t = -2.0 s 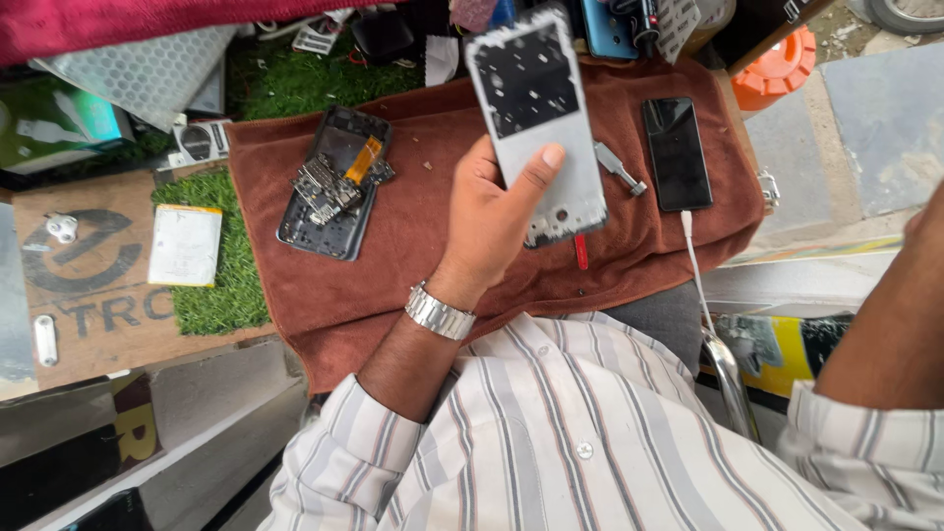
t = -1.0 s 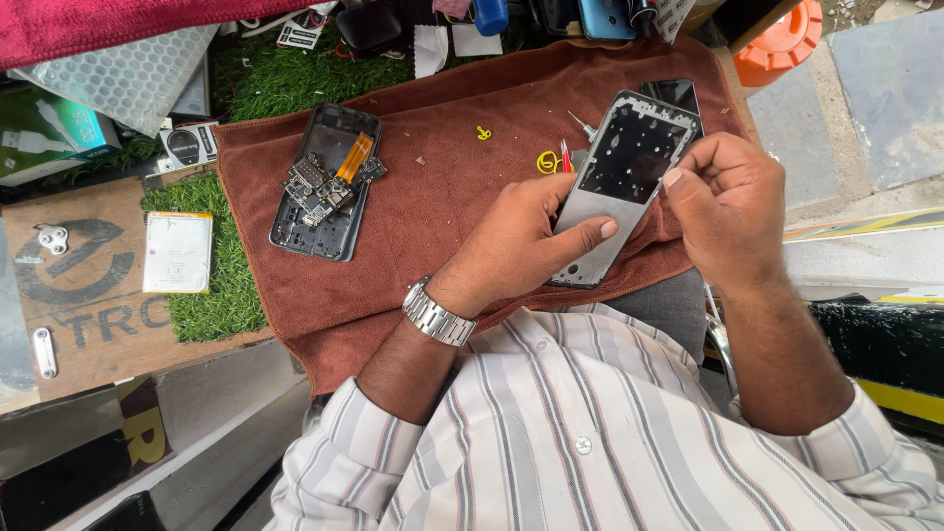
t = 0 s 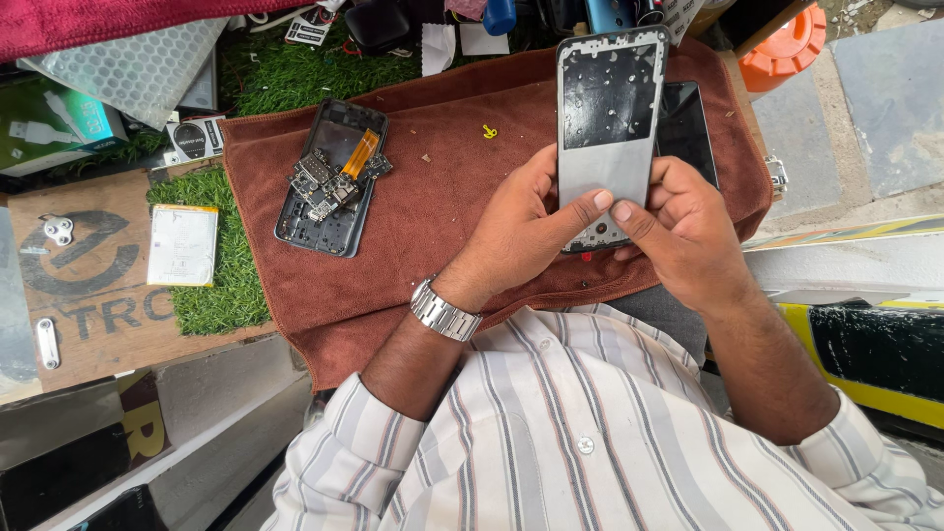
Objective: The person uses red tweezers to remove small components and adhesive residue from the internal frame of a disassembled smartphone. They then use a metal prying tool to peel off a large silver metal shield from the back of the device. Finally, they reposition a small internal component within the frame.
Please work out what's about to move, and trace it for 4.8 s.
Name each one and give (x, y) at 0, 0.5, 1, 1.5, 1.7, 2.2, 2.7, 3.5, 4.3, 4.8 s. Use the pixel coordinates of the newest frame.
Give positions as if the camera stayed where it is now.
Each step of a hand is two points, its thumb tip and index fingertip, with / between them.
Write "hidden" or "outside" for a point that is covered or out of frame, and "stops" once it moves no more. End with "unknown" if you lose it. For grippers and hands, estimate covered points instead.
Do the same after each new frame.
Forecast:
silver and black phone frame: (608, 140) (608, 139) (637, 128) (609, 143) (609, 143) (639, 125) (637, 132) (642, 124) (621, 134) (624, 138)
left hand: (605, 203)/(600, 161) (595, 187)/(603, 167) (606, 227)/(613, 195) (589, 238)/(582, 227) (587, 235)/(579, 221) (594, 219)/(586, 211) (589, 225)/(581, 214) (590, 210)/(600, 180) (579, 191)/(562, 203) (590, 202)/(585, 207)
right hand: (620, 204)/(617, 181) (612, 216)/(622, 178) (627, 205)/(647, 163) (606, 220)/(630, 180) (606, 219)/(630, 177) (614, 207)/(641, 164) (606, 215)/(627, 170) (607, 212)/(624, 161) (584, 214)/(609, 168) (597, 215)/(611, 167)

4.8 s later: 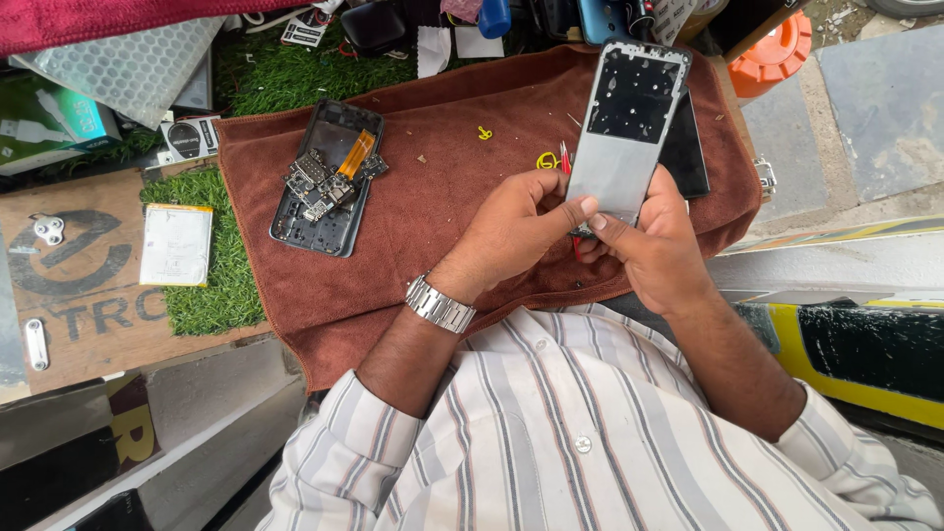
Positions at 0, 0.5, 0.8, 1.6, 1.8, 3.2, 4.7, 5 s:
silver and black phone frame: (622, 140) (594, 155) (597, 163) (599, 153) (583, 166) (653, 183) (562, 149) (583, 163)
left hand: (588, 202)/(583, 208) (577, 214)/(576, 197) (585, 220)/(579, 194) (589, 197)/(584, 176) (588, 199)/(581, 169) (517, 141)/(607, 184) (559, 180)/(534, 185) (563, 170)/(559, 197)
right hand: (595, 215)/(609, 168) (592, 206)/(586, 170) (591, 207)/(586, 184) (602, 204)/(582, 180) (588, 212)/(573, 184) (637, 118)/(624, 163) (541, 229)/(554, 225) (562, 220)/(565, 180)

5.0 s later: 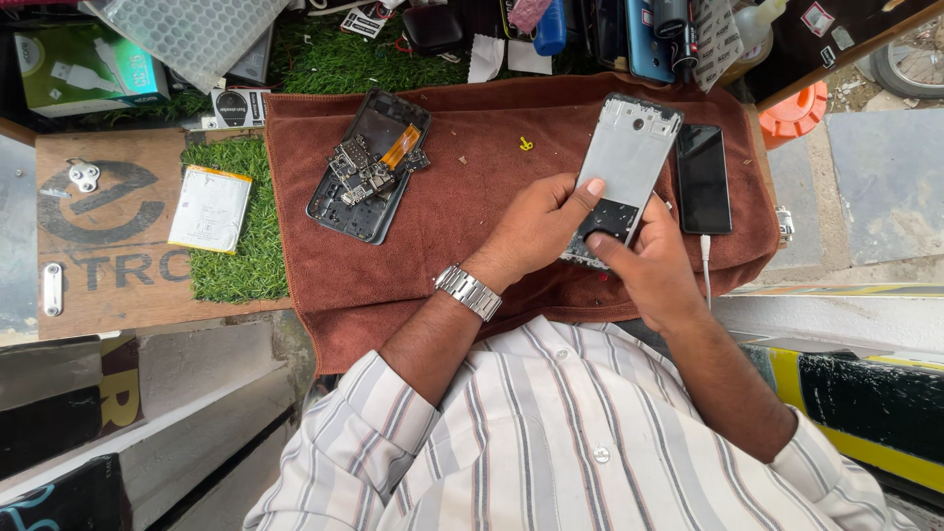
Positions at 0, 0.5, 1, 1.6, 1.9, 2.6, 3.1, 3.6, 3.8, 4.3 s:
silver and black phone frame: (621, 181) (625, 190) (611, 212) (593, 250) (590, 265) (587, 273) (617, 182) (573, 230) (590, 190) (582, 190)
left hand: (601, 185)/(590, 212) (593, 179)/(603, 208) (596, 192)/(591, 206) (612, 218)/(608, 215) (619, 246)/(614, 247) (609, 253)/(616, 264) (516, 121)/(593, 151) (524, 127)/(552, 160) (539, 135)/(569, 148) (589, 202)/(579, 168)
right hand: (595, 233)/(601, 196) (681, 164)/(645, 152) (646, 171)/(680, 144) (656, 152)/(627, 194) (621, 178)/(632, 207) (608, 199)/(616, 219) (680, 160)/(653, 173) (593, 257)/(585, 248) (593, 227)/(581, 219) (604, 201)/(601, 195)

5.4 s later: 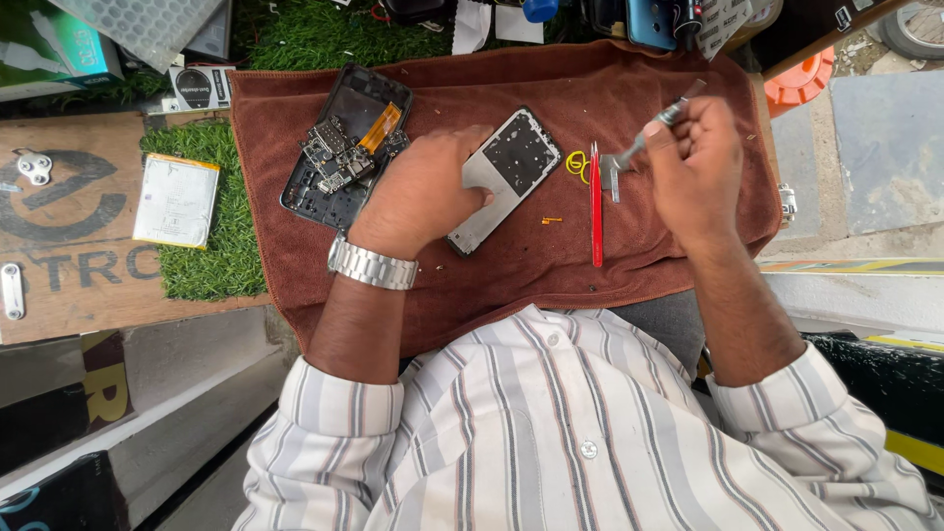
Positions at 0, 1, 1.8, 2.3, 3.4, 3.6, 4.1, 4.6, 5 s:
silver and black phone frame: (497, 180) (481, 187) (481, 187) (481, 187) (481, 187) (481, 187) (481, 187) (486, 186) (480, 168)
grey precision screwdriver: (655, 127) (491, 190) (494, 174) (574, 115) (590, 156) (629, 146) (614, 168) stops
tiny orange flex component: (552, 221) (552, 221) (552, 221) (552, 221) (552, 221) (552, 221) (507, 207) (540, 213) (566, 218)
left hand: (488, 195)/(495, 135) (470, 272)/(449, 209) (468, 262)/(452, 207) (480, 246)/(470, 208) (483, 244)/(474, 209) (482, 246)/(474, 211) (484, 247)/(471, 206) (487, 246)/(472, 202) (464, 203)/(445, 184)
right hand: (649, 127)/(664, 117) (500, 181)/(495, 180) (516, 163)/(505, 164) (601, 126)/(587, 116) (590, 141)/(589, 124) (605, 141)/(624, 127) (523, 213)/(523, 191) (522, 219)/(527, 214) (571, 229)/(567, 226)

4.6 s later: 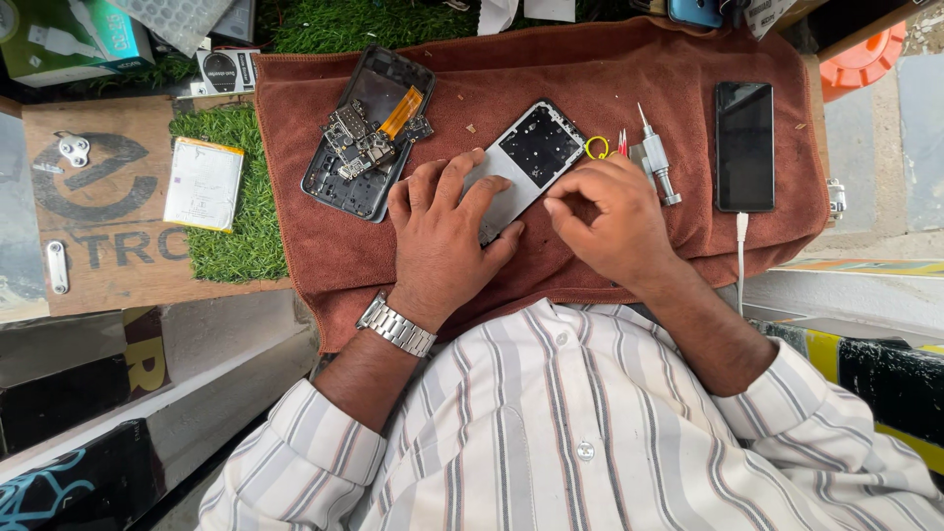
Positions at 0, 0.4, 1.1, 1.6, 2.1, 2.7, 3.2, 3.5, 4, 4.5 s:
silver and black phone frame: (516, 168) (510, 149) (516, 141) (515, 141) (516, 149) stops
tiny orange flex component: (573, 200) (603, 205) (624, 222) (607, 233) (592, 243) (569, 246) stops
left hand: (515, 232)/(501, 185) (491, 187)/(473, 167) (573, 235)/(572, 209) (570, 245)/(567, 227) (556, 247)/(555, 235) (551, 269)/(560, 175) (554, 268)/(563, 176) (555, 268)/(562, 177) (555, 268)/(563, 177) (541, 264)/(562, 177)
right hand: (553, 204)/(558, 198) (604, 216)/(600, 212) (618, 228)/(603, 223) (590, 238)/(578, 241) (589, 241)/(580, 233) (575, 249)/(568, 247) (570, 245)/(568, 249) stops

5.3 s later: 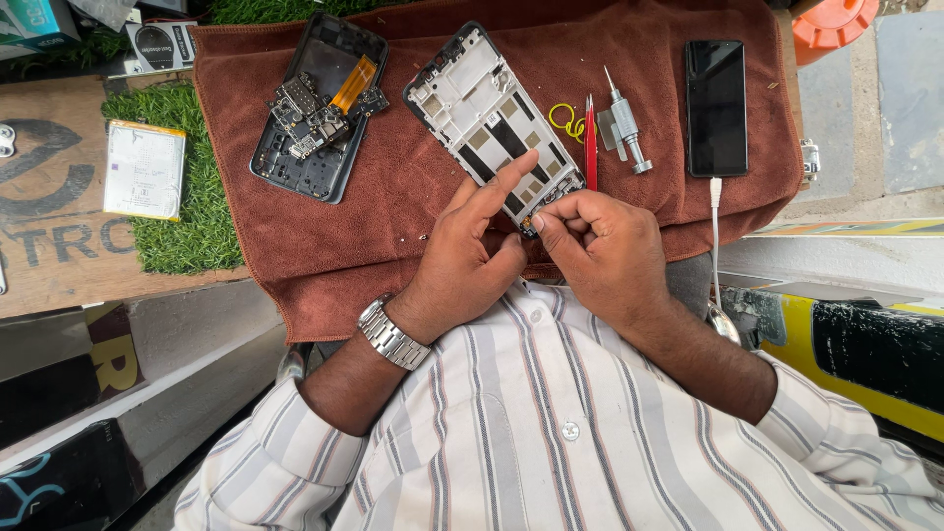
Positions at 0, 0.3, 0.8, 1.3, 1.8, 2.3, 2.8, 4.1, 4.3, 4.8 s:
left hand: (512, 241)/(533, 153) (518, 236)/(533, 154) (508, 226)/(521, 158) (508, 230)/(522, 160) (518, 238)/(531, 166) (521, 225)/(523, 165) (497, 238)/(525, 164) (501, 254)/(534, 157) (506, 256)/(534, 154) (512, 260)/(536, 153)
right hand: (541, 219)/(549, 224) (539, 219)/(547, 225) (549, 212)/(547, 217) (539, 226)/(565, 221) (541, 223)/(575, 224) (549, 217)/(570, 196) (547, 219)/(572, 192) (541, 228)/(577, 182) (543, 224)/(576, 178) (551, 220)/(579, 173)

